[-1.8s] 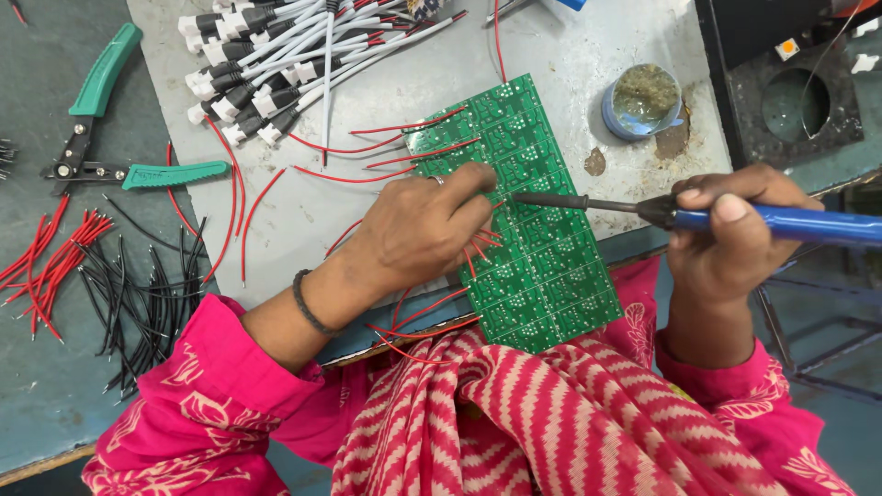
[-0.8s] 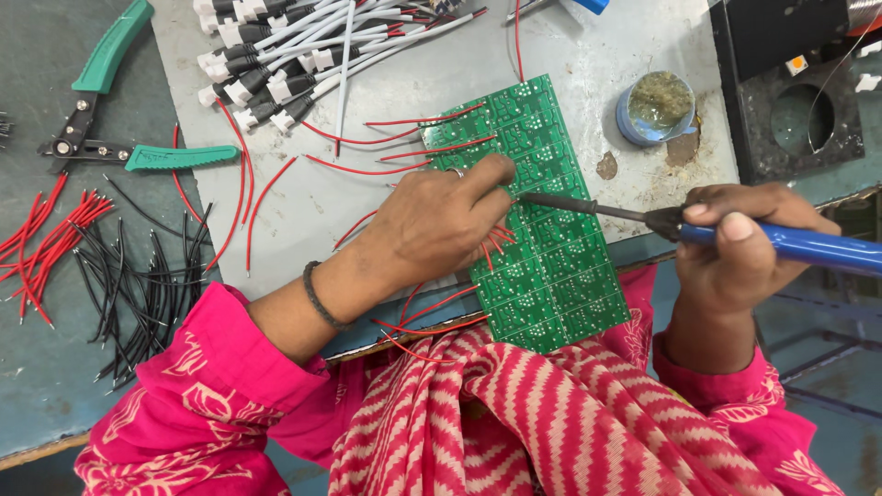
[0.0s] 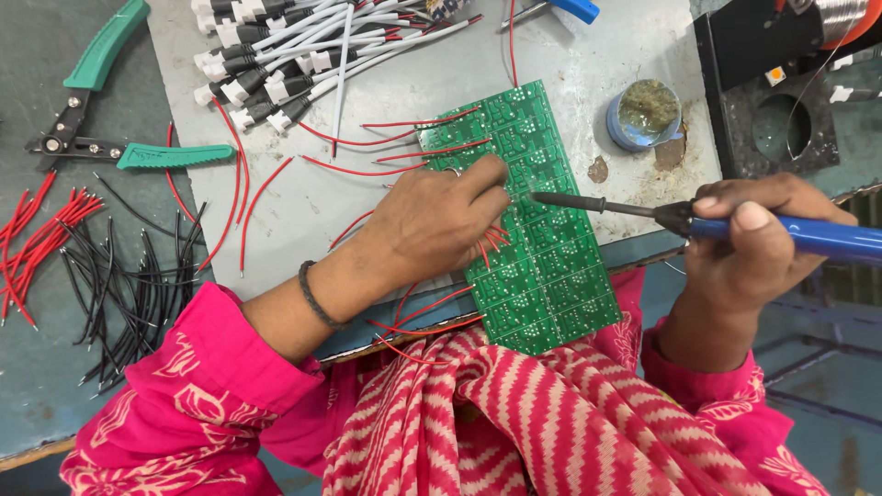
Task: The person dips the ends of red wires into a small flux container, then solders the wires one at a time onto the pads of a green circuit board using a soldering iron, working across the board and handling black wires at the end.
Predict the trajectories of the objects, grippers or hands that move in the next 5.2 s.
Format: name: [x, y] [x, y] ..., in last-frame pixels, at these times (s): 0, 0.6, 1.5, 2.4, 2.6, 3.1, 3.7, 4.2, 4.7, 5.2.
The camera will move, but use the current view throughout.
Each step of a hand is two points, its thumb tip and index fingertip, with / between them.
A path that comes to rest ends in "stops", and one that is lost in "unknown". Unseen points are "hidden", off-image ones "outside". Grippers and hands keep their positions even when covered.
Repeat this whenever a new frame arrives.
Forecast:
blue-handled soldering iron: [700, 223] [675, 228] outside [658, 202] [660, 192] [793, 239] [834, 300] [818, 286] [828, 266] [793, 242]
small bunch of red wires: [489, 240] [491, 239] [458, 238] [476, 234] [478, 234] [474, 237] [474, 238] [472, 234] [472, 191] [459, 199]
left hand: [482, 219]/[483, 205] [485, 224]/[488, 204] [473, 221]/[464, 210] [480, 220]/[480, 200] [477, 220]/[482, 199] [478, 218]/[475, 205] [475, 227]/[479, 203] [487, 219]/[480, 203] [486, 190]/[482, 181] [464, 185]/[481, 168]
right hand: [752, 205]/[756, 199] [719, 214]/[713, 209] [864, 174]/outside [610, 230]/[629, 217] [607, 209]/[637, 205] [745, 258]/[793, 240] [878, 302]/[875, 292] [854, 286]/[852, 277] [881, 260]/[865, 261] [839, 231]/[812, 236]

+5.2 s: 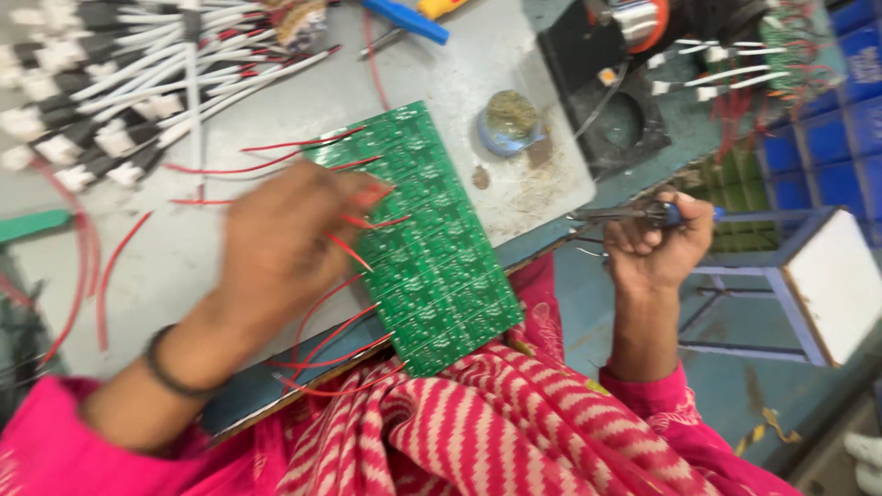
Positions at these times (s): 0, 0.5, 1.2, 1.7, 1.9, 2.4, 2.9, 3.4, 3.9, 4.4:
blue-handled soldering iron: [659, 214] [627, 215] [588, 230] [578, 236] [576, 245] [580, 245] [576, 252] [640, 239] [664, 242] [648, 237]
small bunch of red wires: [351, 223] [396, 279] [411, 288] [414, 288] [412, 286] [415, 285] [415, 282] [412, 282] [397, 287] [396, 270]
left hand: [354, 209]/[366, 190] [403, 268]/[395, 250] [408, 272]/[401, 255] [403, 269]/[399, 257] [404, 268]/[399, 256] [401, 269]/[400, 253] [407, 273]/[406, 252] [406, 278]/[404, 252] [398, 285]/[394, 253] [401, 274]/[397, 251]
right hand: [689, 198]/[670, 206] [658, 197]/[641, 214] [614, 213]/[608, 222] [604, 221]/[600, 228] [598, 231]/[592, 235] [604, 230]/[601, 235] [598, 243]/[600, 242] [676, 228]/[667, 228] [693, 234]/[686, 234] [673, 228]/[669, 229]

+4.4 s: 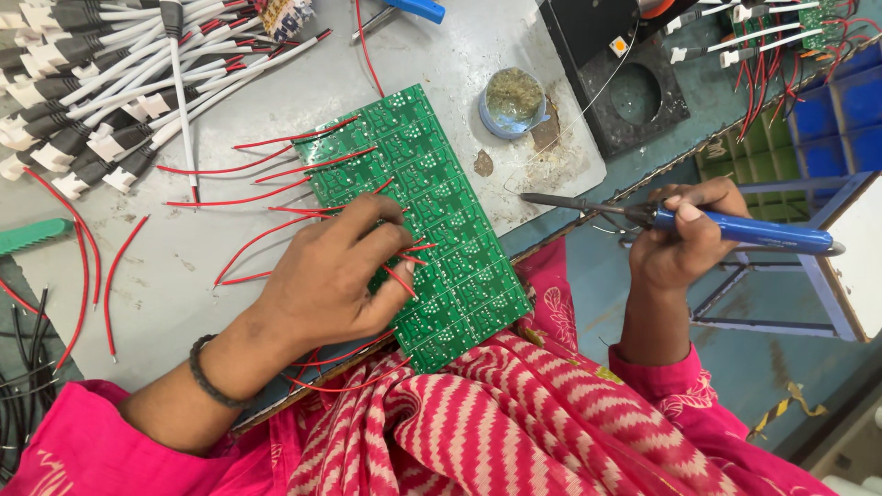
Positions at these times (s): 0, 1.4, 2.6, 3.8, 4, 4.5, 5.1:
blue-handled soldering iron: [666, 219] [618, 247] [617, 256] [664, 232] [672, 227] [660, 218] [694, 200]
small bunch of red wires: [400, 265] [428, 298] [434, 298] [424, 305] [423, 306] [421, 305] [425, 260]
left hand: [405, 268]/[400, 245] [423, 284]/[417, 268] [423, 280]/[417, 274] [425, 291]/[417, 279] [424, 291]/[414, 280] [426, 291]/[424, 272] [430, 260]/[428, 244]
right hand: [693, 209]/[689, 209] [647, 236]/[642, 234] [640, 246]/[644, 241] [688, 225]/[689, 222] [697, 222]/[697, 219] [686, 211]/[687, 207] [732, 189]/[723, 196]

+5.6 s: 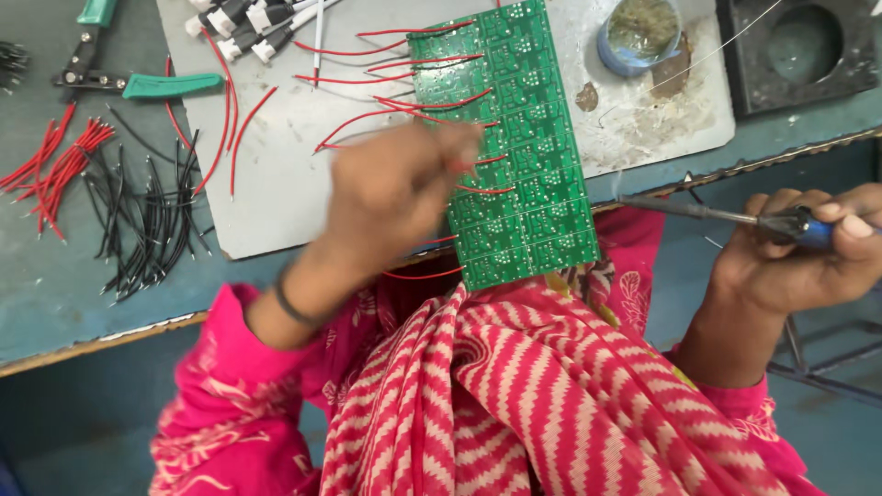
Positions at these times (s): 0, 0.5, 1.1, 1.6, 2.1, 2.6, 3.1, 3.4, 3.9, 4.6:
blue-handled soldering iron: [802, 230] [747, 243] [700, 249] [693, 257] [722, 253] [686, 260] [755, 239] [791, 198] [748, 181] [752, 177]
small bunch of red wires: [459, 167] [501, 251] [503, 241] [505, 242] [508, 238] [511, 239] [512, 239] [505, 241] stops
left hand: [461, 153]/[461, 141] [500, 248]/[497, 228] [499, 240]/[495, 227] [501, 244]/[497, 229] [504, 240]/[494, 227] [505, 243]/[500, 223] [504, 245]/[501, 224] [503, 246]/[494, 227] [498, 244]/[483, 234] [500, 247]/[486, 235]
right hand: [855, 218]/[825, 233] [795, 232]/[777, 228] [733, 239]/[738, 236] [720, 253]/[724, 246] [758, 245]/[765, 241] [699, 255]/[708, 249] [807, 231]/[811, 231] [846, 195]/[841, 194] [778, 178]/[776, 175] [782, 167]/[779, 165]

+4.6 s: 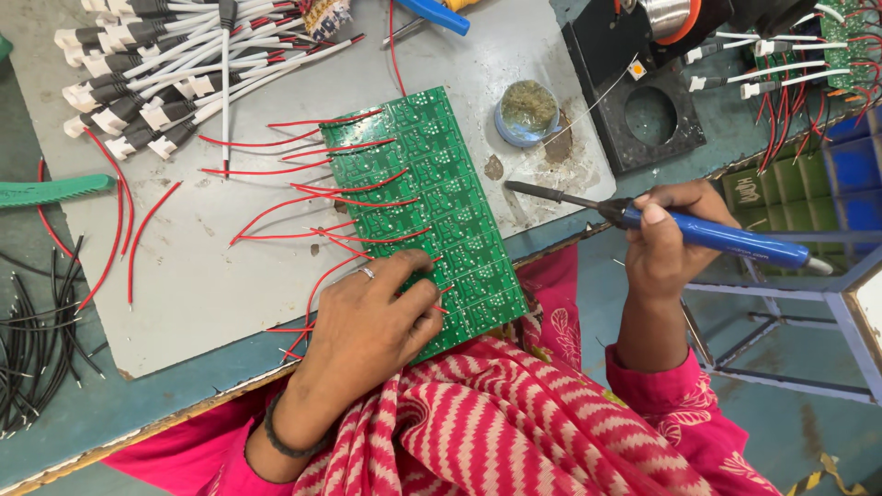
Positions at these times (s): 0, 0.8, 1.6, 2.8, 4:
blue-handled soldering iron: [638, 218] [644, 193] [654, 202] [687, 259] [628, 294]
small bunch of red wires: [441, 304] [442, 303] [441, 303] [453, 323] [457, 312]
left hand: [436, 308]/[421, 299] [438, 308]/[424, 297] [438, 306]/[422, 297] [450, 333]/[442, 323] [456, 326]/[448, 314]
right hand: [658, 208]/[656, 206] [668, 181]/[655, 184] [681, 191]/[670, 196] [728, 254]/[707, 257] [651, 285]/[651, 277]

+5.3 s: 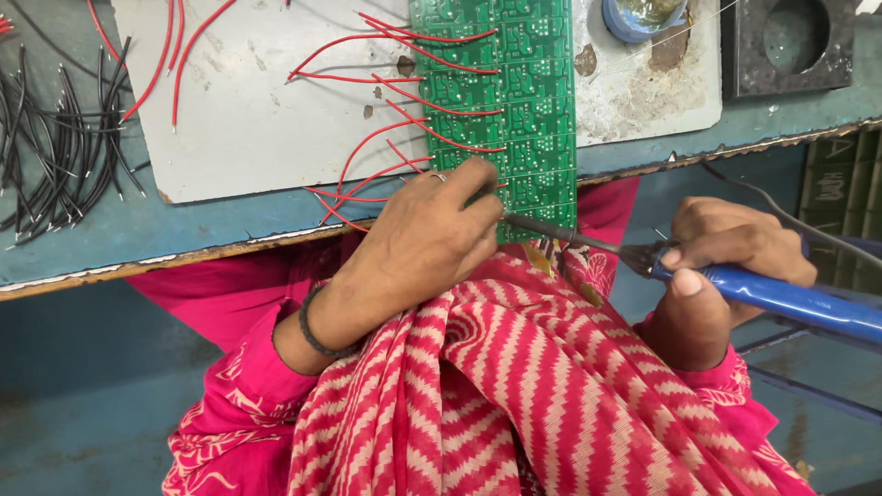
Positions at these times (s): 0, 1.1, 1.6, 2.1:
blue-handled soldering iron: [671, 267] [695, 252] [679, 251] [699, 248]
right hand: [684, 264]/[692, 255] [719, 250]/[720, 241] [705, 247]/[705, 240] [726, 248]/[734, 238]

